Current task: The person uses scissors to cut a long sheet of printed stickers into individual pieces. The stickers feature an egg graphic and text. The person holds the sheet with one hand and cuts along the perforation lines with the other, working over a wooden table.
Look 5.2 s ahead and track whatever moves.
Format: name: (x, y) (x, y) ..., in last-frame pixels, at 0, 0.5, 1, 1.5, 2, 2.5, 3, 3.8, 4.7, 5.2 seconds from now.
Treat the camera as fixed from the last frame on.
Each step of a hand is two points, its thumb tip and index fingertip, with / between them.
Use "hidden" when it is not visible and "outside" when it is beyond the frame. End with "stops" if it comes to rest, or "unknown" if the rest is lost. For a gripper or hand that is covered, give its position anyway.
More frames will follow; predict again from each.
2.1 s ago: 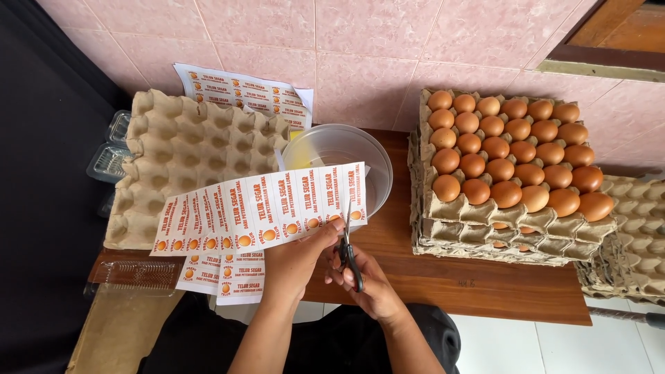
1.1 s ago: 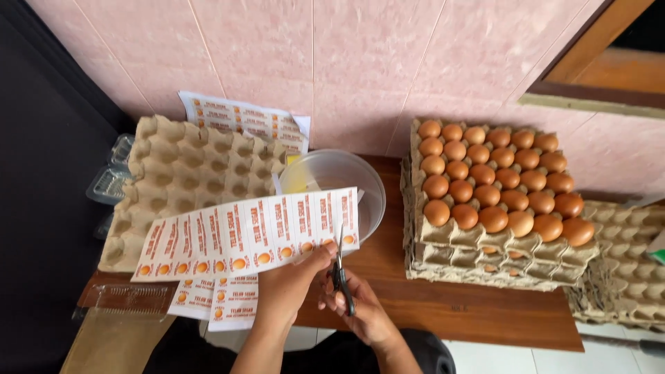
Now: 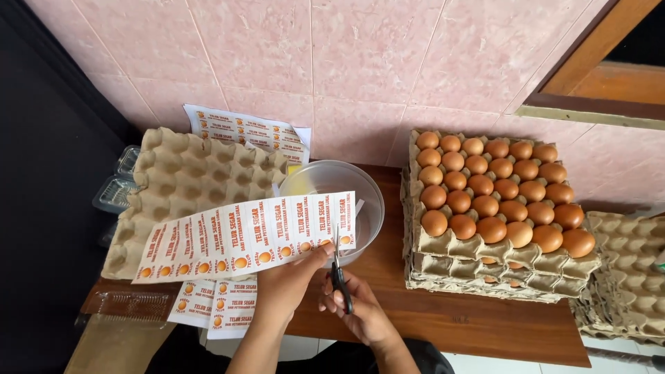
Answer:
left hand: (330, 246)/(314, 222) (333, 245)/(318, 228) (334, 246)/(316, 221) (328, 248)/(312, 225) (327, 250)/(315, 230) (327, 250)/(313, 227) (327, 250)/(312, 227) (326, 253)/(316, 233) (324, 247)/(319, 241) (325, 247)/(319, 238)

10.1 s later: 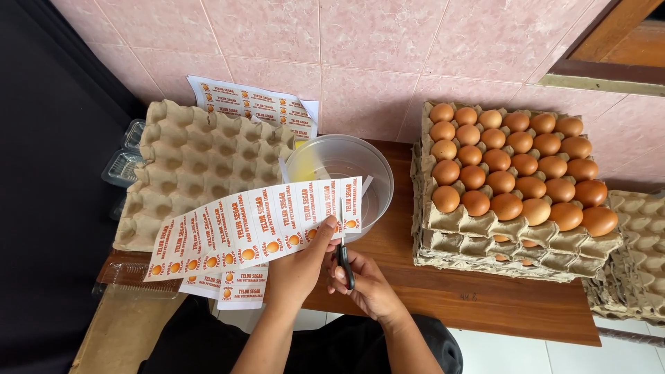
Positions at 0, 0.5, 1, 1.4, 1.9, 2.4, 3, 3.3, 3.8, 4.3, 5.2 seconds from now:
left hand: (332, 222)/(332, 220) (331, 221)/(326, 215) (331, 222)/(327, 217) (331, 221)/(326, 215) (332, 223)/(328, 219) (335, 229)/(333, 230) stops
right hand: (334, 270)/(334, 272) (333, 270)/(334, 274) (333, 271)/(331, 271) (332, 271)/(329, 271) (333, 270)/(333, 275) (337, 267)/(327, 260) stops

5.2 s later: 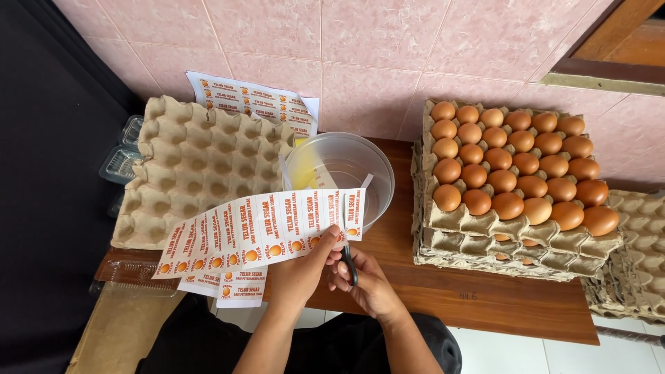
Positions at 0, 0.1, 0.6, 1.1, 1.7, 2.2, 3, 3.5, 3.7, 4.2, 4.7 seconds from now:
long strip of egg stickers: (260, 229) (260, 229) (259, 230) (258, 231) (259, 231) (257, 232) (241, 229) (254, 237) (264, 237) stops
left hand: (335, 229)/(333, 231) (335, 229)/(332, 230) (334, 229)/(332, 232) (334, 230)/(334, 232) (333, 230)/(333, 233) (334, 230)/(332, 231) (325, 228)/(302, 205) (334, 232)/(320, 214) stops

